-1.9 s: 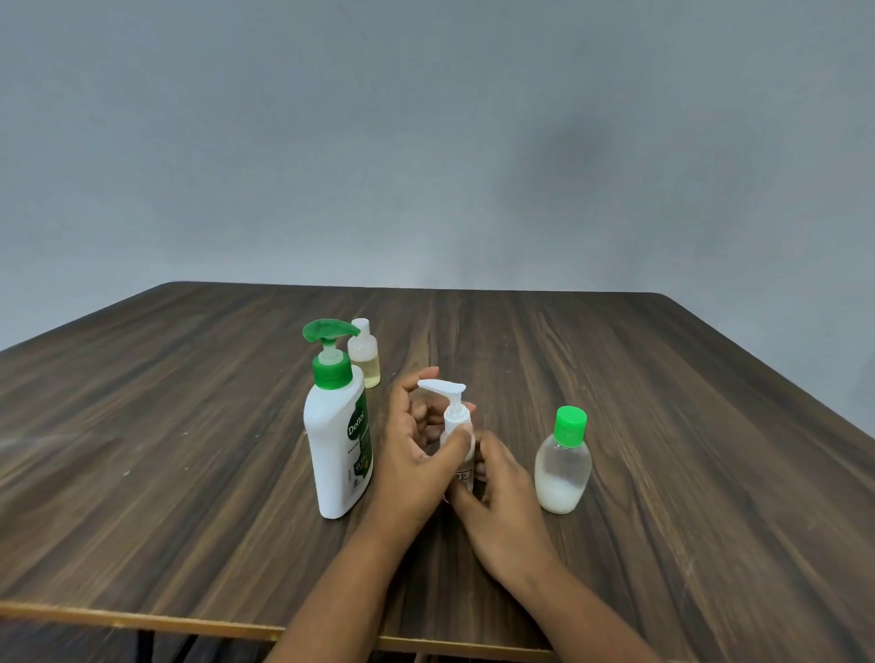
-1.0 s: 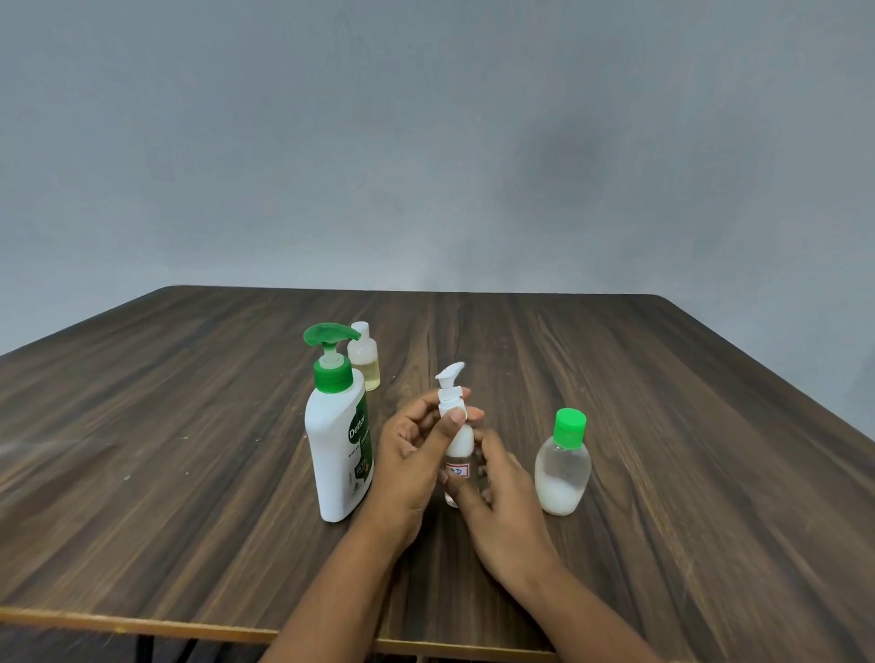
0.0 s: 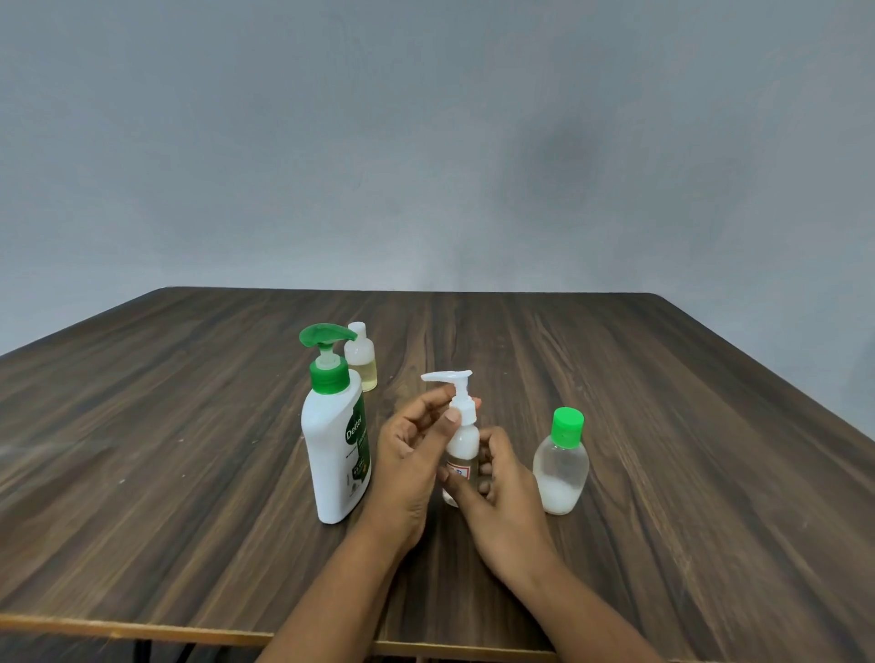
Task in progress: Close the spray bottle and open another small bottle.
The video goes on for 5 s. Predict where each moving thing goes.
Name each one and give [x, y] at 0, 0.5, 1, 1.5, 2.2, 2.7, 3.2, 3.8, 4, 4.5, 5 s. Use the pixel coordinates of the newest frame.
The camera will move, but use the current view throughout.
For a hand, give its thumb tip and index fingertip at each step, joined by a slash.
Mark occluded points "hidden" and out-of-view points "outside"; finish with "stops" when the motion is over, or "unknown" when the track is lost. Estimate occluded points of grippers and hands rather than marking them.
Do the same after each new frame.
small clear bottle with white pump: [462, 442] [460, 443] [460, 443] [457, 438] [458, 446] [459, 442] [476, 460] [461, 445] [459, 450] [461, 426] [433, 382]
left hand: [467, 411]/[461, 388] [461, 419]/[453, 404] [484, 425]/[448, 415] [453, 396]/[458, 395] [458, 409]/[460, 383] [459, 399]/[467, 392] [464, 403]/[491, 399] [462, 409]/[480, 401] [457, 409]/[476, 403] [447, 403]/[463, 395] [413, 400]/[417, 387]
right hand: [438, 470]/[453, 446] [439, 468]/[446, 441] [445, 472]/[450, 448] [437, 458]/[435, 424] [452, 452]/[446, 445] [448, 446]/[449, 446] [483, 430]/[434, 459] [443, 445]/[431, 442] [458, 446]/[426, 462] [444, 439]/[453, 423] [428, 395]/[443, 385]

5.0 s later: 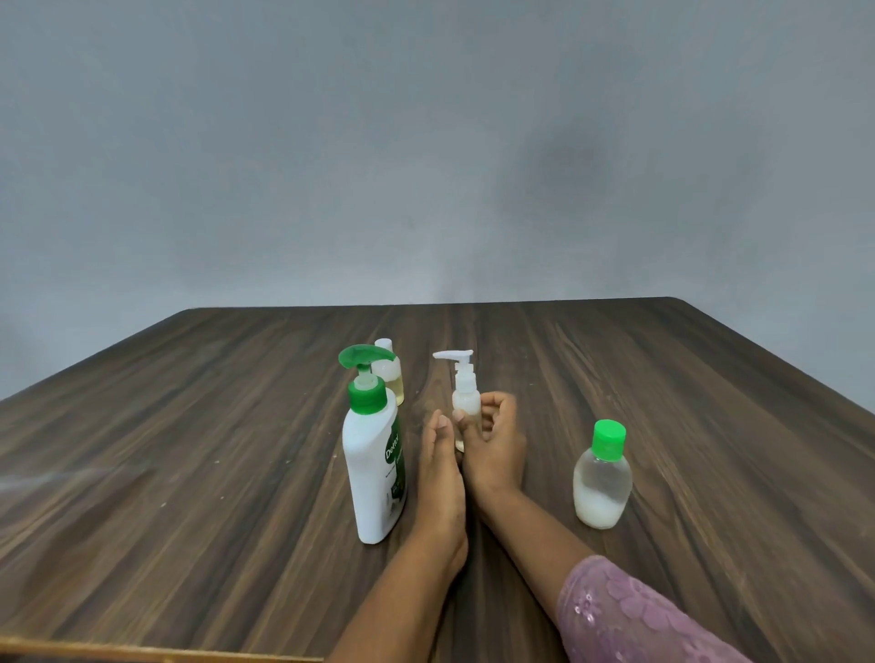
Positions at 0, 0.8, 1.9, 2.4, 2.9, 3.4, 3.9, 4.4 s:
small clear bottle with white pump: [466, 399] [433, 368] stops
small clear oval bottle: [602, 487] [602, 487] [602, 487] [527, 482] [542, 465] [555, 457] [585, 438] [589, 431]
green bottle cap: [608, 439] [608, 439] [608, 439] [498, 446] [509, 470] [513, 454] [497, 451] [574, 435]
left hand: [445, 417]/[447, 403] [413, 420]/[421, 409] [469, 423]/[489, 414] [489, 426]/[499, 415] [509, 425]/[483, 465] [517, 442]/[518, 444] [467, 411]/[484, 460] [497, 430]/[497, 428]
right hand: [457, 411]/[473, 401] [431, 385]/[444, 377] [563, 486]/[622, 443] [499, 483]/[494, 467] [552, 479]/[529, 442] [550, 477]/[541, 441] [549, 444]/[575, 433] [536, 448]/[559, 423]

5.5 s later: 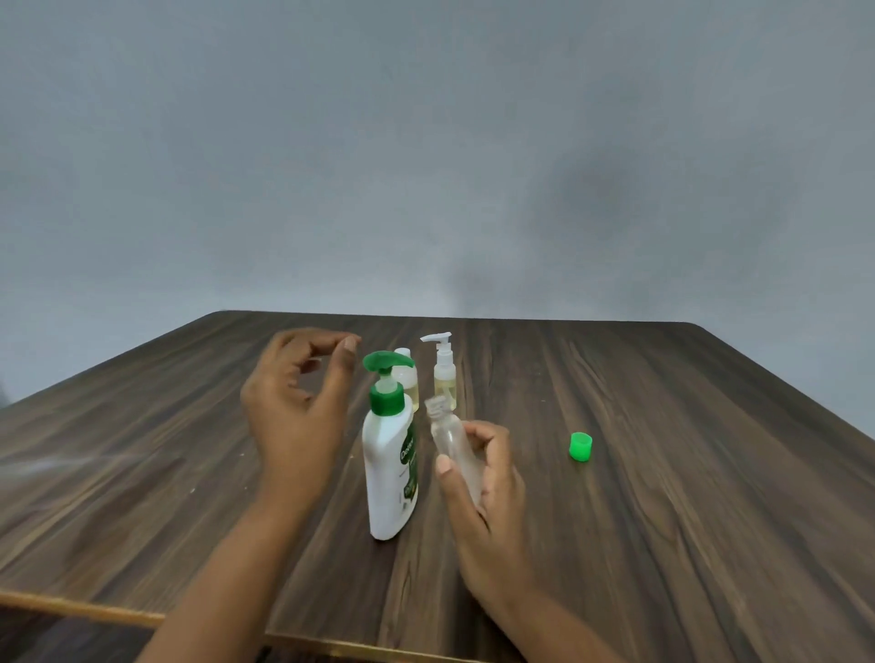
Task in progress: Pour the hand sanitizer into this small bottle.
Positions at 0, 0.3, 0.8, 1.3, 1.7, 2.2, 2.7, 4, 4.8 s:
small clear oval bottle: [455, 448] [449, 427] [448, 414] [448, 419] [450, 407] stops
left hand: [349, 335]/[354, 341] [384, 332]/[386, 337] [391, 349]/[394, 349] [384, 360]/[387, 360] [388, 343]/[392, 346] [383, 354]/[387, 357] [388, 352]/[390, 361] [390, 348]/[392, 357] [391, 354]/[390, 366]
right hand: [445, 455]/[451, 429] [429, 429]/[443, 393] [438, 422]/[457, 383] [447, 424]/[458, 401] [458, 434]/[475, 400] [459, 436]/[474, 405] [464, 433]/[474, 407] stops

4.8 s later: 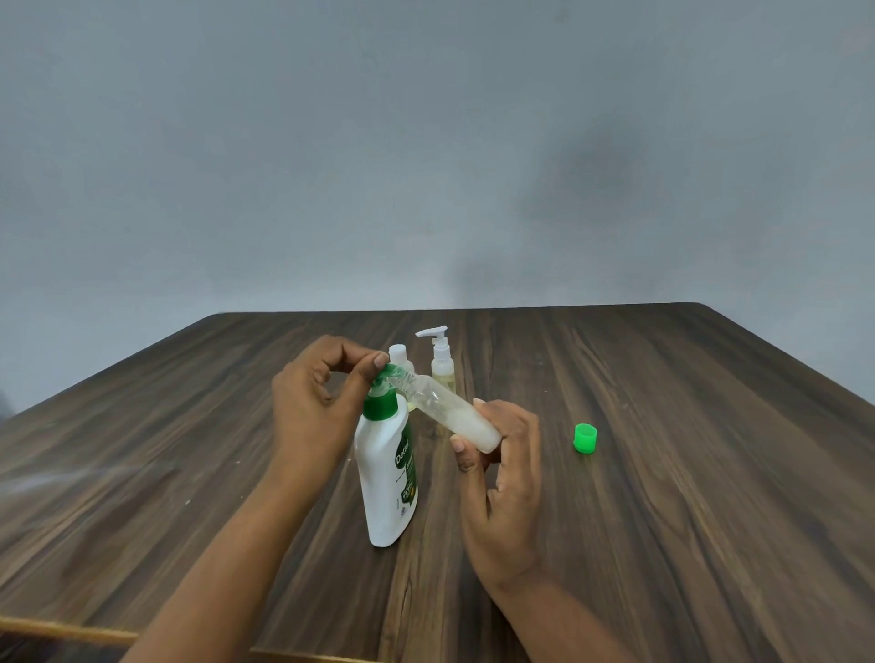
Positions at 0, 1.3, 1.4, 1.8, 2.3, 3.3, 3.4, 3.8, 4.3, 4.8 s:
left hand: [383, 353]/[382, 366] [390, 348]/[383, 369] [392, 341]/[383, 361] [387, 348]/[381, 369] [393, 340]/[389, 360] [390, 346]/[384, 369] [398, 338]/[389, 362] [385, 352]/[382, 374] [386, 346]/[377, 371] [396, 342]/[387, 364]

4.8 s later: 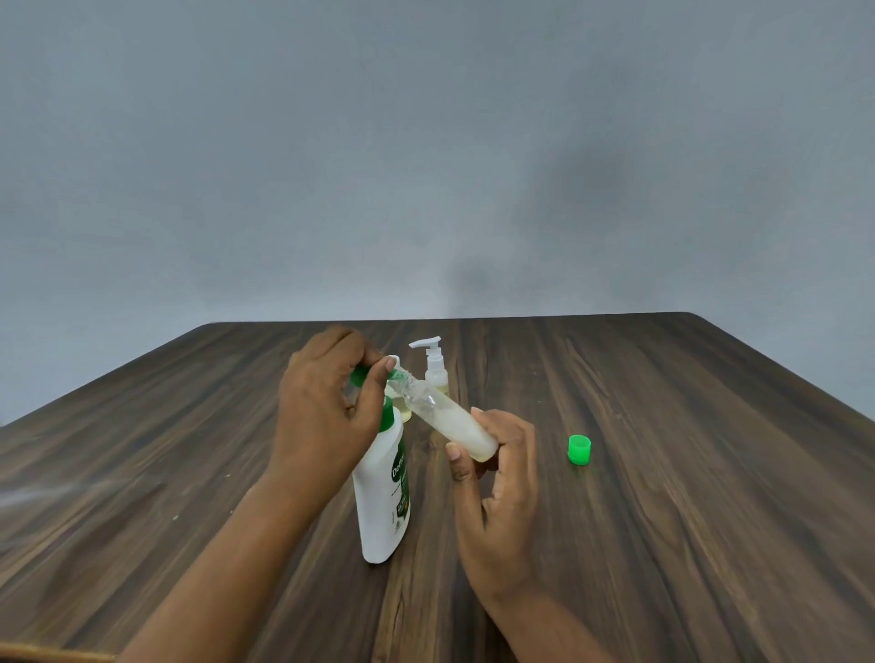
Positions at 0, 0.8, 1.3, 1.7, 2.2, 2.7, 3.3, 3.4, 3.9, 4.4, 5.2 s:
left hand: [387, 354]/[378, 377] [379, 362]/[373, 384] [382, 354]/[370, 380] [377, 366]/[373, 386] [379, 368]/[370, 394] [388, 356]/[380, 375] [383, 354]/[377, 369] [385, 360]/[374, 380] [389, 356]/[378, 373] [391, 356]/[384, 374] [389, 360]/[377, 379]

